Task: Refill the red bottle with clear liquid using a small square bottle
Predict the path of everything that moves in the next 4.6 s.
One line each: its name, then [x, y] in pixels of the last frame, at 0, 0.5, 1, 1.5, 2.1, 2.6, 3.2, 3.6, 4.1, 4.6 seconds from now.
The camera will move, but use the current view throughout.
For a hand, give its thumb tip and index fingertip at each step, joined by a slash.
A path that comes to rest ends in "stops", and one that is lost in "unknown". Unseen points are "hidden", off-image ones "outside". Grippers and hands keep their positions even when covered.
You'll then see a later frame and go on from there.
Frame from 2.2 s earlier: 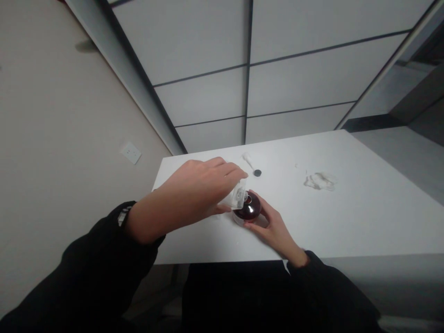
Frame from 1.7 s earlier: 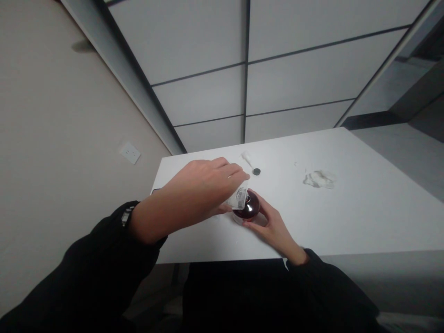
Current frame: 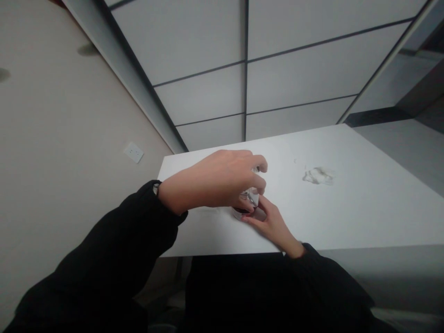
red bottle: [244, 210] [244, 211] [246, 212] [247, 213] [246, 213] [251, 203] [264, 208] [265, 201] [266, 192] [263, 192]
small clear square bottle: [250, 196] [251, 195] [255, 199] [258, 199] [260, 198] [237, 192] [224, 188] [235, 198] stops
left hand: [249, 204]/[253, 196] [250, 199]/[271, 180] [255, 198]/[275, 184] [257, 196]/[278, 183] [256, 196]/[279, 183] [240, 205]/[247, 176] [212, 199]/[214, 168] [223, 201]/[229, 185] [222, 220]/[218, 176] [221, 213]/[212, 179]
right hand: [240, 216]/[243, 193] [240, 216]/[243, 192] [240, 216]/[243, 193] [240, 216]/[242, 197] [239, 216]/[242, 198] [240, 217]/[246, 187] [253, 216]/[273, 186] unknown

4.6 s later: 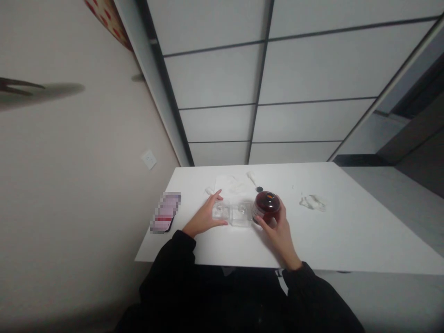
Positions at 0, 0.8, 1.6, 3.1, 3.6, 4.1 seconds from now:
red bottle: [266, 208] [266, 209] [294, 226] [277, 240] stops
small clear square bottle: [221, 211] [223, 211] [237, 240] [246, 242] stops
left hand: [227, 223]/[222, 191] [227, 226]/[223, 196] [240, 258]/[234, 224] [246, 261]/[241, 228] stops
right hand: [257, 216]/[275, 195] [255, 215]/[272, 197] [279, 231]/[295, 216] [273, 254]/[275, 228] [275, 251]/[273, 224] [276, 251]/[271, 224]

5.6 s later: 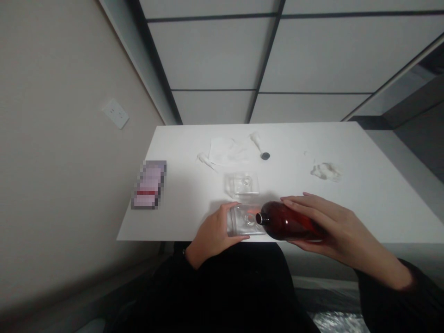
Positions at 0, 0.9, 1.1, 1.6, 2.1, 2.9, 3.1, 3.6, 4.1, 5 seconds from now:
right hand: [293, 231]/[283, 204] [296, 230]/[283, 202] [297, 229]/[282, 202] [299, 230]/[284, 203] [298, 229]/[282, 200] [300, 230]/[284, 204] stops

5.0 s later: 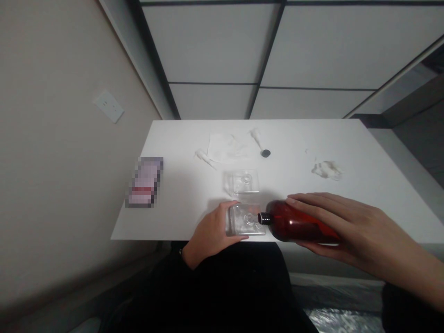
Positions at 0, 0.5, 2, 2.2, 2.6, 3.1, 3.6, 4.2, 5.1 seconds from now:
red bottle: [300, 223] [299, 222] [304, 222] [304, 221] [306, 221] [305, 221] [301, 221] [304, 229] [356, 255]
small clear square bottle: [245, 219] [245, 219] [245, 218] [246, 218] [246, 219] [246, 218] [246, 219] [240, 220] [217, 183]
left hand: [243, 238]/[236, 203] [244, 239]/[236, 203] [244, 238]/[237, 202] [244, 238]/[237, 202] [244, 238]/[236, 203] [244, 238]/[236, 203] [244, 238]/[236, 202] [243, 238]/[236, 203] [226, 200]/[223, 160]
right hand: [306, 231]/[289, 202] [307, 230]/[287, 202] [312, 231]/[289, 201] [312, 232]/[290, 202] [313, 233]/[290, 202] [313, 234]/[289, 200] [307, 233]/[286, 203] [294, 241]/[305, 206] [340, 262]/[354, 233]

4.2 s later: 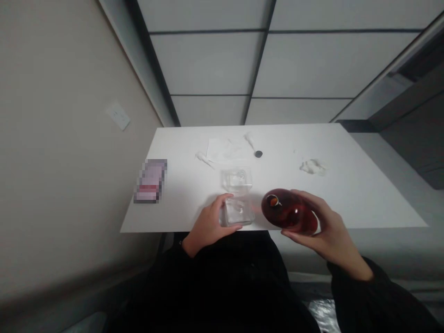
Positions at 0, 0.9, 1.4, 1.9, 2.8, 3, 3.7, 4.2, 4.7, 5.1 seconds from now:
red bottle: [289, 212] [335, 234] [306, 212] [285, 193] [284, 190] stops
small clear square bottle: [236, 180] [236, 180] [241, 186] [245, 195] stops
small clear square bottle: [237, 211] [216, 179] [225, 186] [226, 196] stops
left hand: [239, 227]/[233, 197] [224, 194]/[220, 159] [234, 197]/[237, 165] [241, 215]/[238, 171] [238, 210]/[238, 171] [239, 209]/[242, 182] [239, 208]/[240, 183] stops
right hand: [282, 224]/[289, 192] [322, 241]/[333, 217] [298, 219]/[307, 195] [281, 204]/[281, 180] [283, 197]/[275, 176] [283, 197]/[273, 176] [284, 198]/[271, 176] [285, 197]/[268, 175] stops

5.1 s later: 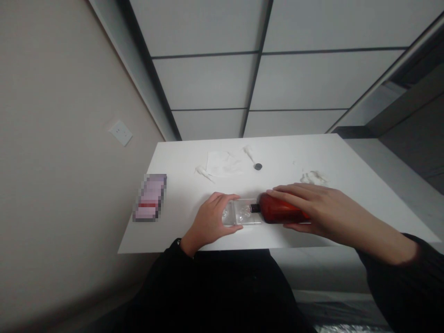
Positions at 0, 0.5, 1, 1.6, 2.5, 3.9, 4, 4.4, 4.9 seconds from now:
left hand: [239, 226]/[240, 200] [240, 226]/[238, 209] [240, 226]/[240, 209] [240, 226]/[237, 210] [241, 225]/[242, 202] stops

